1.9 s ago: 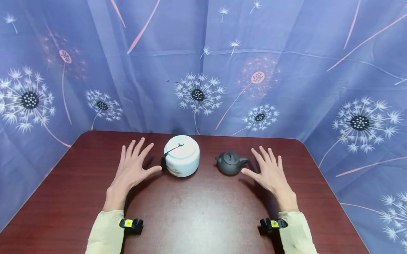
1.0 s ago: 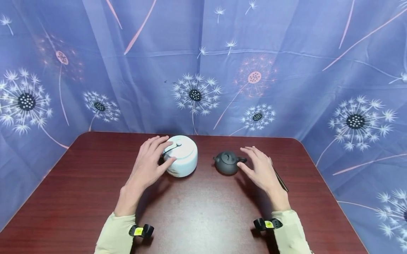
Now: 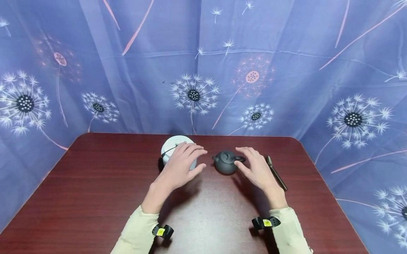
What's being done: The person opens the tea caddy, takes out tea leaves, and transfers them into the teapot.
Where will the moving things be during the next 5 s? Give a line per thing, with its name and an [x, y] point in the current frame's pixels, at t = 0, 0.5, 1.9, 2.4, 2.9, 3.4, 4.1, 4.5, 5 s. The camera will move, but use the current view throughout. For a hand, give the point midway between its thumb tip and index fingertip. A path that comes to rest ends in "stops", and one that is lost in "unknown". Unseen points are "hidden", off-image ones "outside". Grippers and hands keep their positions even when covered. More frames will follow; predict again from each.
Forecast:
dark clay teapot lid: [226, 157] [226, 157] [227, 158] [226, 159] [226, 158] [229, 156] [238, 149] [247, 147] [248, 152]
left hand: [208, 158] [221, 161] [226, 160] stops
right hand: [237, 156] [235, 155] [228, 158] [227, 161] [227, 161] [229, 159] [238, 153] [247, 150] [248, 153]

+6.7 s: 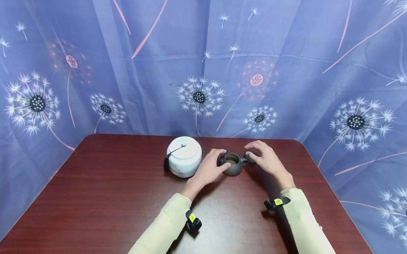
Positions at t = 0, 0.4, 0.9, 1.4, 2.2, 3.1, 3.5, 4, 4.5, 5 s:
left hand: [230, 157] [232, 154] [223, 151] [208, 146] [190, 145] [192, 148] unknown
right hand: [248, 150] [242, 148] [231, 148] [218, 153] [201, 158] stops

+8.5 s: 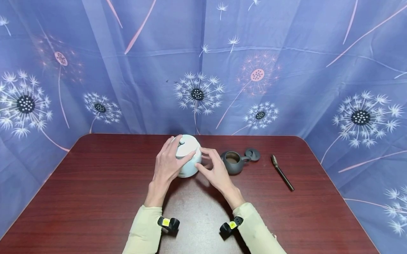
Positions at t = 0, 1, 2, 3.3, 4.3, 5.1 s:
white ceramic tea caddy lid with tassel: [184, 145] [174, 137] [157, 137] [153, 151] [154, 155] [149, 158]
left hand: [188, 143] [177, 136] [162, 136] [157, 151] [159, 155] [156, 146]

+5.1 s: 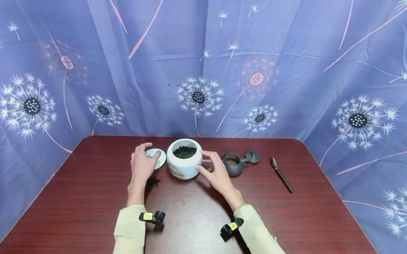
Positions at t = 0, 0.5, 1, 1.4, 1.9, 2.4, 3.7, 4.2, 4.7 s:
left hand: [158, 148] [165, 144] [173, 146] [179, 148] stops
right hand: [200, 159] [200, 159] [200, 159] [200, 159] [200, 159] [206, 157] [241, 148] [257, 152] [267, 159]

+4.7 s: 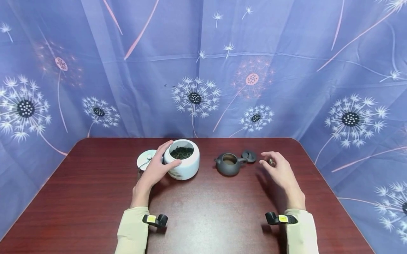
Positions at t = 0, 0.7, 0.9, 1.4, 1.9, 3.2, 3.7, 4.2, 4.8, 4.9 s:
dark wooden tea scoop: [272, 163] [273, 169] [273, 169] [274, 170] [274, 162] [264, 149] [256, 147] [240, 145] [223, 145] [221, 145]
right hand: [263, 159] [276, 167] [276, 169] [276, 171] [277, 162] [266, 149] [262, 150] [249, 147] [237, 145] [235, 145]

